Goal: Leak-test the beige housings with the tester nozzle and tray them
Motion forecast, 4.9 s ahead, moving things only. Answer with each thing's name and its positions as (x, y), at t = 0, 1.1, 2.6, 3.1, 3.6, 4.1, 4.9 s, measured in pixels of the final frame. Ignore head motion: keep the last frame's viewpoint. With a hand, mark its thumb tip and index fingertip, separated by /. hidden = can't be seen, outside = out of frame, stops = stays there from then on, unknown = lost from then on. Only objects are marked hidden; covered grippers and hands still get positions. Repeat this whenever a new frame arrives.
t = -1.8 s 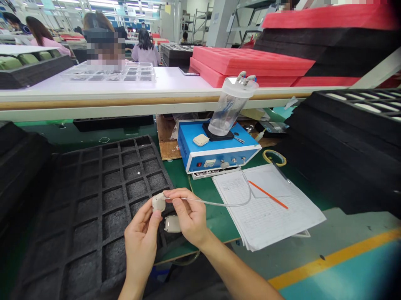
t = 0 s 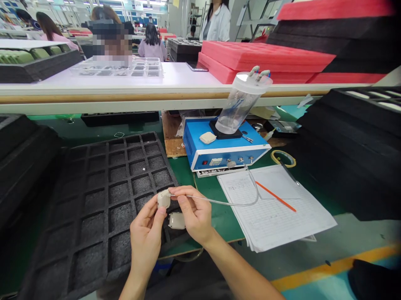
clear tester hose with nozzle: (222, 203) (223, 203) (229, 200) (238, 211) hidden hidden (222, 209)
beige housing: (164, 199) (163, 199) (159, 196) (174, 200) stops
beige housing: hidden hidden hidden hidden hidden outside (166, 197)
left hand: (165, 205)/(163, 194) (166, 204)/(163, 194) (165, 203)/(159, 192) (170, 202)/(175, 196) outside outside (170, 202)/(168, 193)
right hand: (180, 197)/(172, 196) (180, 197)/(172, 195) (179, 193)/(172, 193) (200, 194)/(193, 192) unknown

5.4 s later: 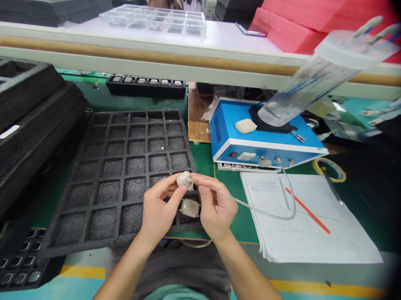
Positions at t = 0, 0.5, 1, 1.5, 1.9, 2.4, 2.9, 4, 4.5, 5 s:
clear tester hose with nozzle: (251, 208) (250, 207) (252, 204) (252, 204) (251, 204) (251, 204) (250, 203) (259, 211) (238, 207) (239, 205)
beige housing: (184, 179) (184, 179) (181, 177) (180, 177) (180, 177) (180, 177) (180, 177) (176, 156) (178, 159) (178, 159)
left hand: (187, 186)/(186, 175) (187, 186)/(187, 175) (187, 184)/(183, 172) (186, 184)/(182, 172) (187, 183)/(182, 172) (186, 184)/(182, 172) (186, 183)/(182, 171) (175, 158)/(182, 153) (52, 157)/(62, 154) unknown
right hand: (202, 186)/(196, 182) (200, 187)/(194, 183) (201, 184)/(194, 180) (200, 182)/(193, 180) (200, 183)/(193, 180) (199, 183)/(193, 180) (200, 183)/(193, 179) (210, 186)/(203, 184) (204, 195)/(202, 191) (202, 195)/(203, 187)

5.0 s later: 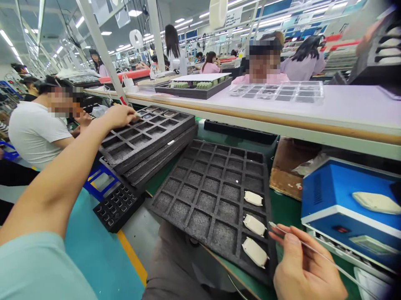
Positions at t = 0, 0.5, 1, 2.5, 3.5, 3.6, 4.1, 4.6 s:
clear tester hose with nozzle: (348, 276) outside (371, 291) (374, 288) stops
beige housing: hidden (258, 203) (264, 207) stops
right hand: (289, 232)/(289, 230) (298, 231)/(288, 223) (292, 230)/(290, 222) (293, 229)/(287, 221) (292, 225)/(286, 217) stops

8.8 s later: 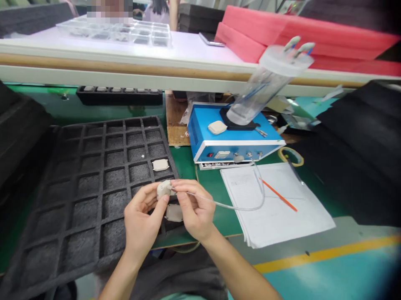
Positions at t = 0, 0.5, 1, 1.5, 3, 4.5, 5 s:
clear tester hose with nozzle: (224, 206) (226, 203) (227, 204) (227, 204) (226, 204) (228, 212) (212, 180)
beige housing: (164, 189) (164, 188) (164, 188) (164, 187) (163, 188) (177, 197) (149, 152)
left hand: (170, 194)/(164, 185) (171, 193)/(162, 184) (170, 193)/(161, 183) (171, 192)/(162, 183) (170, 193)/(162, 183) (188, 208)/(176, 195) (163, 158)/(158, 158)
right hand: (181, 192)/(174, 191) (180, 191)/(173, 189) (181, 191)/(173, 189) (181, 190)/(173, 189) (181, 190)/(173, 189) (184, 198)/(178, 201) (217, 191)/(214, 196)

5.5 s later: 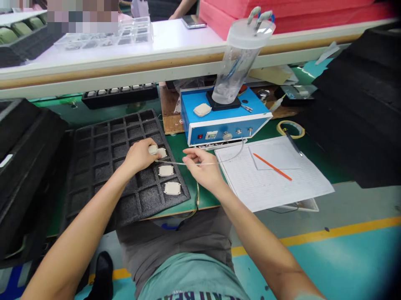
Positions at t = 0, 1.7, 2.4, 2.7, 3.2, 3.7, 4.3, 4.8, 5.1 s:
clear tester hose with nozzle: (200, 164) (201, 192) (201, 192) (201, 192) (214, 213) (205, 182) (201, 177) stops
beige housing: (153, 149) (142, 152) (157, 156) (152, 161) (143, 170) (150, 172) (160, 170) stops
small translucent nozzle tip: hidden (174, 160) (166, 161) (168, 168) (204, 172) stops
left hand: (162, 155)/(157, 150) (146, 141)/(149, 147) (157, 151)/(160, 154) unknown
right hand: (185, 159)/(182, 153) (175, 162)/(174, 164) (165, 162)/(163, 164) (161, 170)/(166, 161) (203, 206)/(195, 203) (171, 182)/(167, 186) (169, 170)/(163, 168) stops

